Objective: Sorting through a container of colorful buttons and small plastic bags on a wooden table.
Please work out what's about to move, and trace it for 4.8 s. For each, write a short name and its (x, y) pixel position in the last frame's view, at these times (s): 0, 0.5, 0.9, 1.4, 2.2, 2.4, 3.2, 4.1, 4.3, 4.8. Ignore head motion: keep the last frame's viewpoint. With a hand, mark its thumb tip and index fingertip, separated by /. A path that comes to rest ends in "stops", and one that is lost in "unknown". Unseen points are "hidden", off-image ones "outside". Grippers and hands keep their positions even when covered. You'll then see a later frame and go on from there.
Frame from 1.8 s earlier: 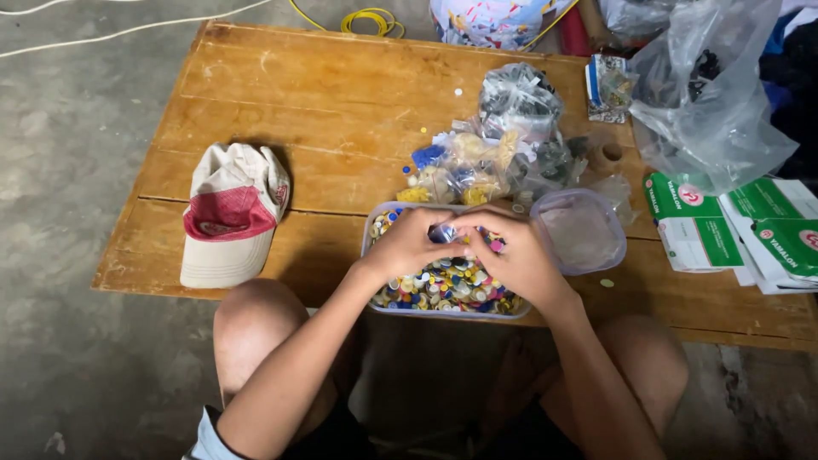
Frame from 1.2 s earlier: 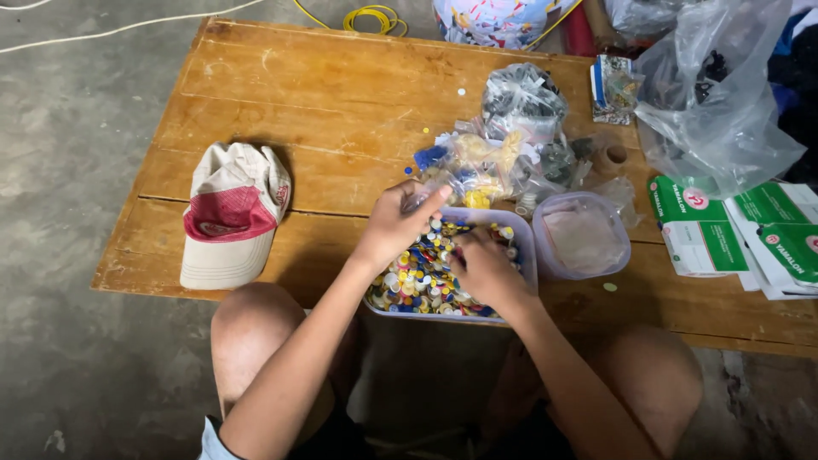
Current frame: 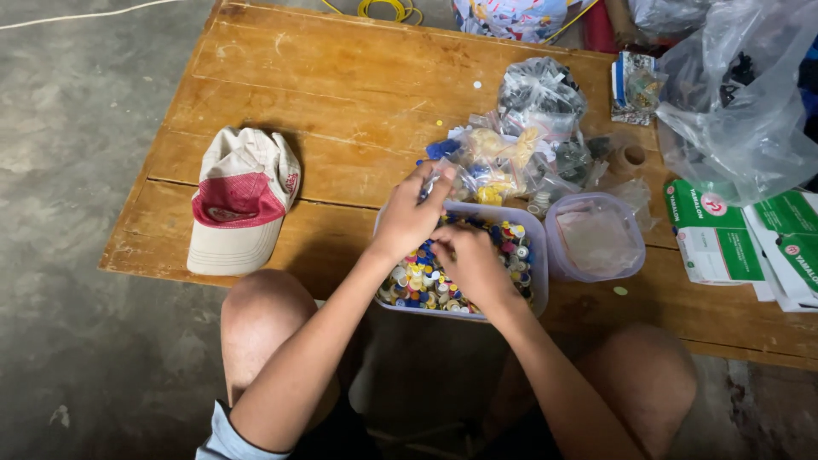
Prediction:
small clear zip bag of blue buttons: (435, 183) (434, 184) (437, 190) (423, 206) (427, 202) (427, 202) (432, 202) (437, 206) (440, 211) (444, 217)
blue button: hidden hidden hidden (450, 213) (463, 203) (463, 202) (462, 202) (475, 197) (473, 198) (456, 210)
left hand: (449, 172)/(456, 175) (448, 170)/(453, 178) (456, 183)/(455, 179) (446, 218)/(446, 205) (461, 207)/(463, 198) (456, 204)/(461, 198) (457, 201)/(460, 196) (458, 199)/(458, 206) (467, 216)/(459, 218) (467, 233)/(459, 215)
right hand: (431, 246)/(427, 239) (427, 249)/(431, 233) (432, 241)/(428, 234) (455, 218)/(454, 209) (467, 210)/(469, 195) (465, 210)/(465, 191) (468, 211)/(463, 195) (478, 204)/(478, 190) (476, 206)/(476, 193) (458, 216)/(457, 204)

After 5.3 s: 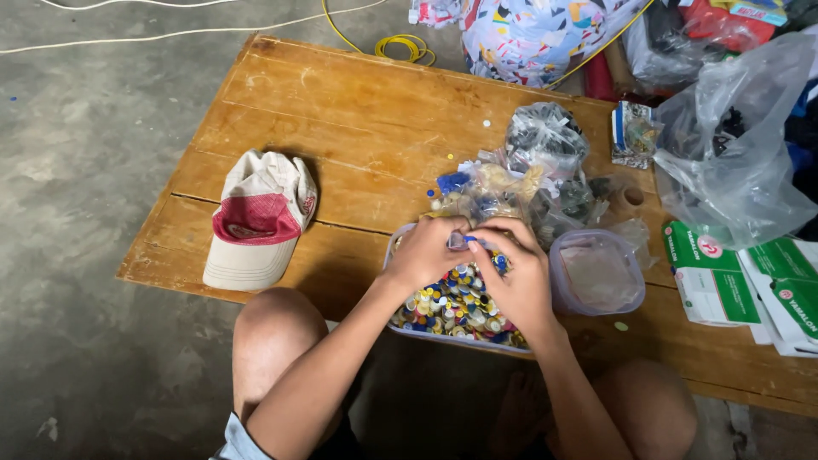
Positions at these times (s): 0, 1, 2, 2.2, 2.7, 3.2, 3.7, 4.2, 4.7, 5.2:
small clear zip bag of blue buttons: (456, 241) (435, 259) (430, 236) (435, 235) (437, 234) (436, 233) (431, 230) (433, 231) (445, 241) (445, 241)
blue button: hidden hidden hidden hidden (457, 248) (466, 237) (464, 236) (471, 236) (461, 241) (457, 240)
left hand: (488, 256)/(474, 244) (460, 266)/(456, 262) (457, 239)/(435, 221) (463, 235)/(445, 220) (458, 223)/(440, 229) (456, 239)/(461, 227) (458, 240)/(454, 217) (456, 242)/(452, 216) (466, 257)/(455, 236) (462, 261)/(453, 241)
right hand: (473, 243)/(469, 233) (453, 252)/(447, 249) (453, 266)/(456, 255) (454, 263)/(456, 257) (454, 257)/(454, 244) (461, 248)/(464, 233) (456, 247)/(459, 229) (463, 243)/(466, 229) (472, 241)/(456, 230) (468, 245)/(462, 234)

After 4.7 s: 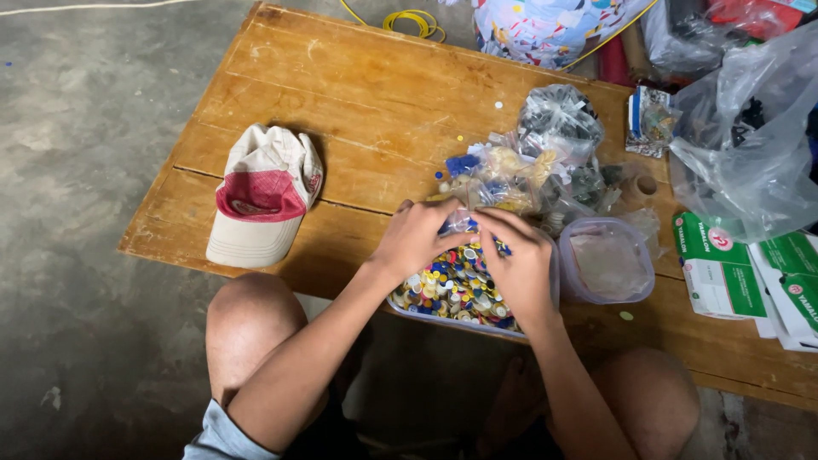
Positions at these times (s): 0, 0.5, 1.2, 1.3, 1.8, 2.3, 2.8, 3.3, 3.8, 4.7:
small clear zip bag of blue buttons: (455, 224) (455, 224) (423, 193) (424, 197) (430, 208) (432, 204) (440, 200) (449, 208) (448, 223) (447, 211)
left hand: (475, 241)/(465, 219) (471, 244)/(463, 224) (447, 173)/(446, 185) (445, 170)/(442, 188) (434, 164)/(457, 191) (443, 191)/(433, 200) (457, 208)/(453, 207) (471, 209)/(462, 207) (463, 231)/(447, 226) (469, 224)/(475, 204)
right hand: (483, 225)/(468, 212) (479, 228)/(474, 217) (439, 242)/(448, 234) (427, 253)/(435, 238) (449, 277)/(445, 263) (465, 249)/(460, 239) (453, 262)/(446, 254) (452, 261)/(447, 251) (450, 258)/(449, 250) (480, 217)/(477, 210)

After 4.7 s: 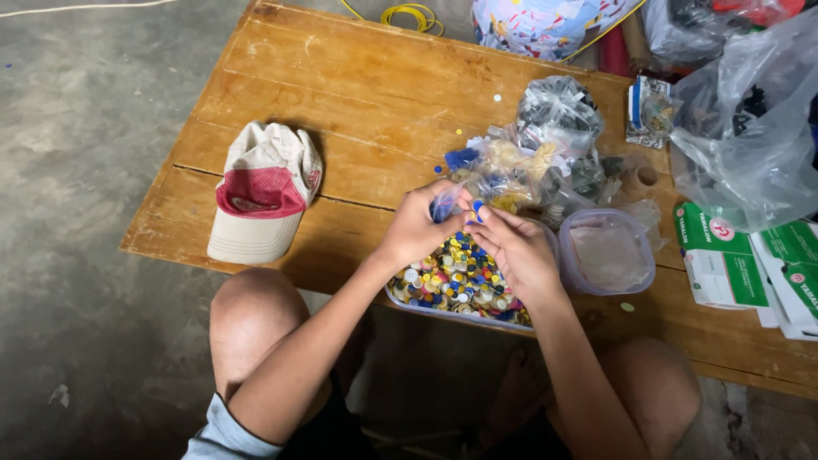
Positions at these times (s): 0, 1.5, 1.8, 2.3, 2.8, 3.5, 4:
small clear zip bag of blue buttons: (446, 204) (458, 220) (460, 222) (460, 222) (470, 216) (473, 213) (431, 200)
blue button: (478, 206) hidden (468, 219) (474, 218) (483, 209) hidden hidden
left hand: (468, 217)/(474, 197) (458, 231)/(457, 216) (458, 230)/(455, 218) (467, 235)/(458, 219) (485, 230)/(477, 211) (498, 226)/(488, 206) (441, 157)/(448, 172)
right hand: (479, 210)/(476, 203) (474, 224)/(465, 206) (476, 224)/(468, 204) (477, 230)/(472, 210) (485, 216)/(490, 202) (499, 211)/(501, 195) (478, 262)/(485, 244)

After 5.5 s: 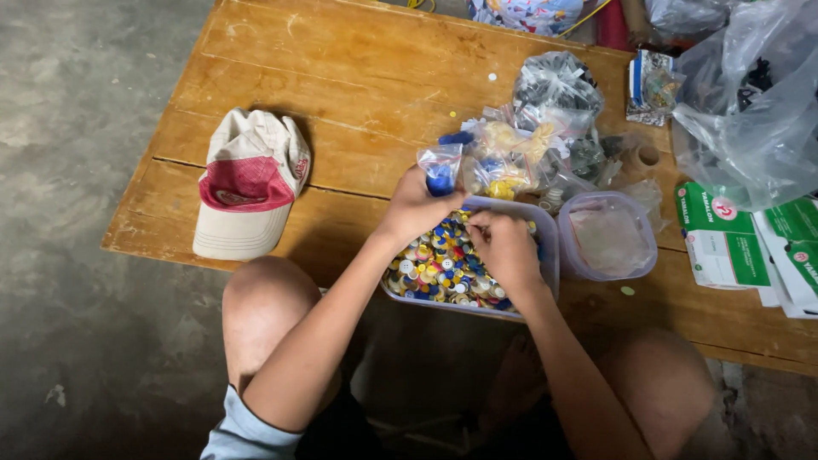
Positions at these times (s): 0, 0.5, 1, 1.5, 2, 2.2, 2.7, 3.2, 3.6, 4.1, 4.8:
small clear zip bag of blue buttons: (440, 171) (448, 203) (444, 212) (441, 202) (439, 200) (440, 204) (441, 198) (438, 194) (434, 190) (457, 222) (457, 210)
left hand: (462, 195)/(461, 184) (460, 222)/(446, 219) (438, 228)/(427, 219) (452, 220)/(447, 212) (448, 214)/(449, 212) (447, 216)/(446, 215) (455, 215)/(450, 221) (459, 211)/(454, 213) (450, 204)/(451, 207) (461, 237)/(461, 239) (466, 231)/(472, 232)
right hand: (469, 227)/(467, 222) (469, 229)/(463, 222) (448, 242)/(453, 234) (453, 227)/(448, 221) (462, 236)/(453, 227) (457, 238)/(454, 232) (466, 221)/(463, 209) (465, 212)/(464, 202) (478, 224)/(468, 207) (478, 254)/(472, 245) (480, 240)/(477, 227)

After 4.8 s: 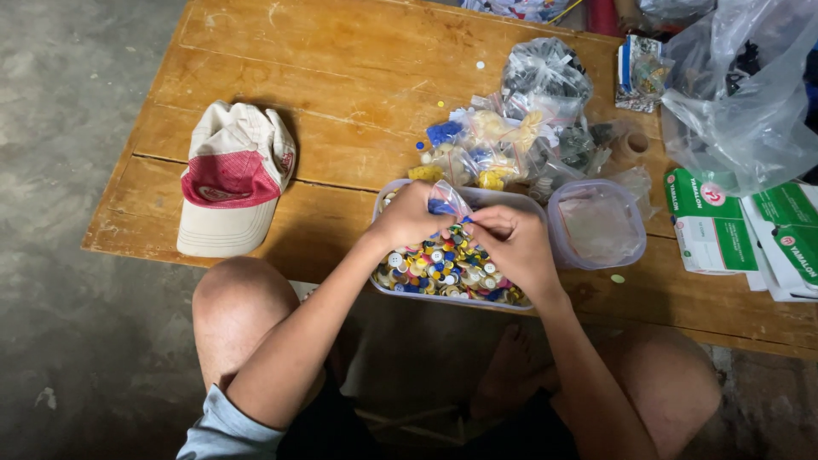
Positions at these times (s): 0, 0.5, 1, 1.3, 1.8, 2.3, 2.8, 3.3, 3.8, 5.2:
small clear zip bag of blue buttons: (446, 202) (439, 190) (450, 218) (446, 207) (448, 211) (441, 199) (440, 206) (455, 202) (456, 213) (441, 254)
blue button: hidden hidden hidden hidden hidden (460, 216) (468, 215) (487, 192) hidden hidden
left hand: (455, 223)/(461, 223) (451, 200)/(457, 201) (447, 234)/(446, 224) (443, 224)/(439, 216) (447, 222)/(440, 219) (451, 218)/(456, 221) (458, 213)/(463, 202) (473, 221)/(469, 193) (473, 229)/(466, 194) (433, 275)/(431, 256)
right hand: (469, 232)/(466, 218) (471, 221)/(477, 202) (473, 247)/(467, 243) (456, 248)/(450, 240) (449, 258)/(446, 250) (469, 220)/(467, 210) (463, 218)/(458, 203) (487, 205)/(489, 188) (490, 217)/(465, 194) (467, 272)/(459, 260)

